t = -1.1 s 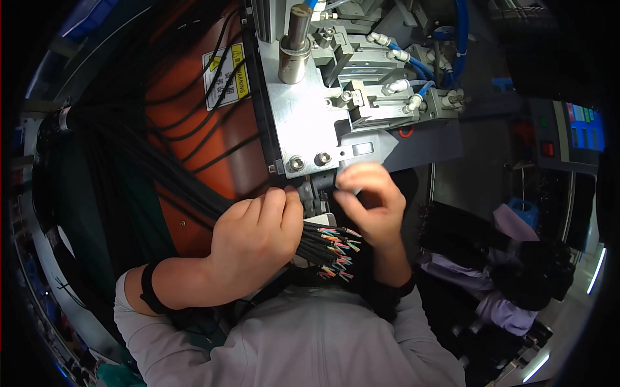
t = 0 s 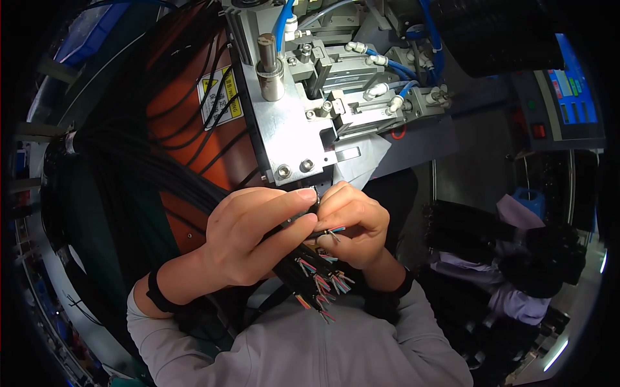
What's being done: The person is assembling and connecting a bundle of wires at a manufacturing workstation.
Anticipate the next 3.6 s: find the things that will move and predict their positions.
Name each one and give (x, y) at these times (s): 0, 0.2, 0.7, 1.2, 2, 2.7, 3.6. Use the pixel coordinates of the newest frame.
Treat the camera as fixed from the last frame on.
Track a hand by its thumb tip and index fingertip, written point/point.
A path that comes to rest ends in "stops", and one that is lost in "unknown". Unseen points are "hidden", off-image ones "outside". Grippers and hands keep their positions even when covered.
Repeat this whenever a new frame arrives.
bundle of black cables with colored wire ends: (201, 195) (199, 195) (203, 199) (202, 201) (213, 212) (208, 209) (205, 200)
single black cable with colored wire ends: (318, 233) (313, 219) (312, 225) (308, 206) (307, 195) (302, 196) (240, 180)
left hand: (303, 235)/(307, 211) (295, 239)/(300, 220) (292, 226)/(297, 214) (291, 228)/(301, 209) (296, 219)/(303, 202) (283, 217)/(287, 202) (302, 226)/(300, 209)
right hand: (314, 237)/(317, 228) (321, 228)/(327, 218) (309, 235)/(322, 220) (322, 207)/(339, 206) (323, 189)/(329, 190) (322, 183)/(328, 180) (313, 221)/(331, 193)

